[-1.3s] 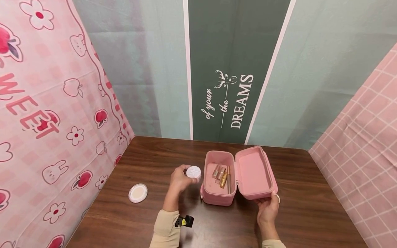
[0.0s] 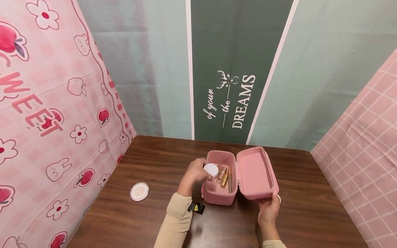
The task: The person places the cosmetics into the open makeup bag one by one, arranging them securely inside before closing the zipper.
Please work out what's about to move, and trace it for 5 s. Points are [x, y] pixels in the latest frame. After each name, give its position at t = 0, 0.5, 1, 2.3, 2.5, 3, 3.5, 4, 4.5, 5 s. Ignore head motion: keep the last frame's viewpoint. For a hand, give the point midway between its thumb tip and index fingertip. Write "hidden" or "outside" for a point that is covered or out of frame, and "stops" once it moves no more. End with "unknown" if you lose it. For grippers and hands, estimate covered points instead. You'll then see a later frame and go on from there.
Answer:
small jar with pale lilac lid: [211, 170] [216, 170] [221, 173] [226, 185] [226, 185] [224, 189] [222, 189] stops
left hand: [214, 174] [219, 176] [224, 179] [226, 189] [227, 189] [229, 188] [229, 187] [228, 185] [224, 190] [220, 190]

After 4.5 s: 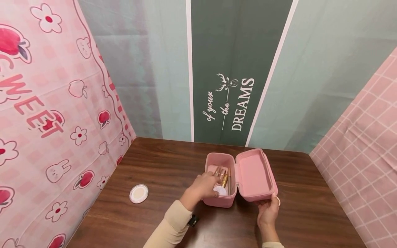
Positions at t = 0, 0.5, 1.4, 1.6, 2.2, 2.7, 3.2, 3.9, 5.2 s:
left hand: [224, 191] [220, 191] [203, 195] [200, 196] [189, 196] [180, 196] [170, 195] [152, 193] [137, 197]

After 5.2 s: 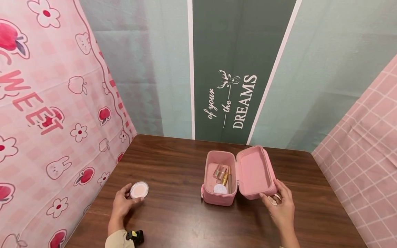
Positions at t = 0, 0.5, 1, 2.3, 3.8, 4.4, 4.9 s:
round clear powder compact: [140, 191] [140, 191] [139, 191] [144, 190] [168, 181] [176, 180] [180, 177]
left hand: [138, 194] [139, 194] [139, 195] [146, 193] [171, 185] [178, 184] [183, 181]

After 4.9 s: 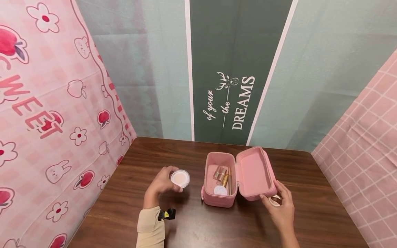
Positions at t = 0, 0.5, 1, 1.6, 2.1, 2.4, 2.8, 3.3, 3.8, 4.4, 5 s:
round clear powder compact: [180, 179] [185, 177] [192, 174] [198, 170] [204, 167] [208, 167] [212, 168] [216, 168] [217, 166] [217, 170] [218, 174]
left hand: [182, 183] [189, 181] [196, 178] [201, 173] [207, 171] [210, 170] [214, 171] [219, 170] [219, 168] [219, 174] [218, 178]

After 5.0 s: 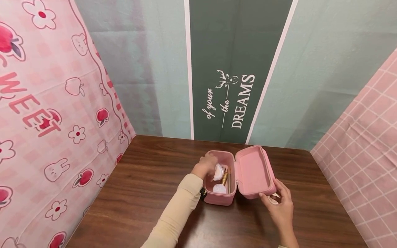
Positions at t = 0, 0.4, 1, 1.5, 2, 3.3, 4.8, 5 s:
round clear powder compact: [217, 172] [217, 177] [217, 178] [216, 181] [215, 182] [213, 181] [212, 183] [212, 184]
left hand: [217, 176] [215, 179] [222, 173] [220, 178] [219, 180] [213, 160] [205, 167] [203, 169]
right hand: [273, 189] [274, 190] [274, 190] [273, 190] [273, 189] [272, 194] [273, 178] [271, 175]

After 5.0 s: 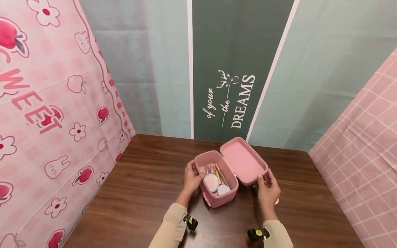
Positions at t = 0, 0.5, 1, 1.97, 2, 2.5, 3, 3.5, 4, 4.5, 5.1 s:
small jar with pale lilac lid: [224, 190] [225, 189] [226, 190] [226, 189] [226, 189] [227, 186] [228, 181] [229, 178] stops
round clear powder compact: [212, 183] [212, 184] [212, 184] [212, 184] [212, 184] [213, 184] [215, 182] [218, 184] stops
pink makeup bag: [228, 172] [224, 172] [225, 172] [225, 172] [225, 172] [220, 170] [217, 168] stops
left hand: [203, 168] [201, 173] [200, 171] [198, 164] [198, 164] [196, 169] [197, 177] [201, 187] [204, 191] [198, 179] [199, 176]
right hand: [270, 174] [265, 166] [262, 175] [238, 193] [238, 193] [241, 189] [245, 185] [249, 180] [251, 177] [242, 185] [238, 187]

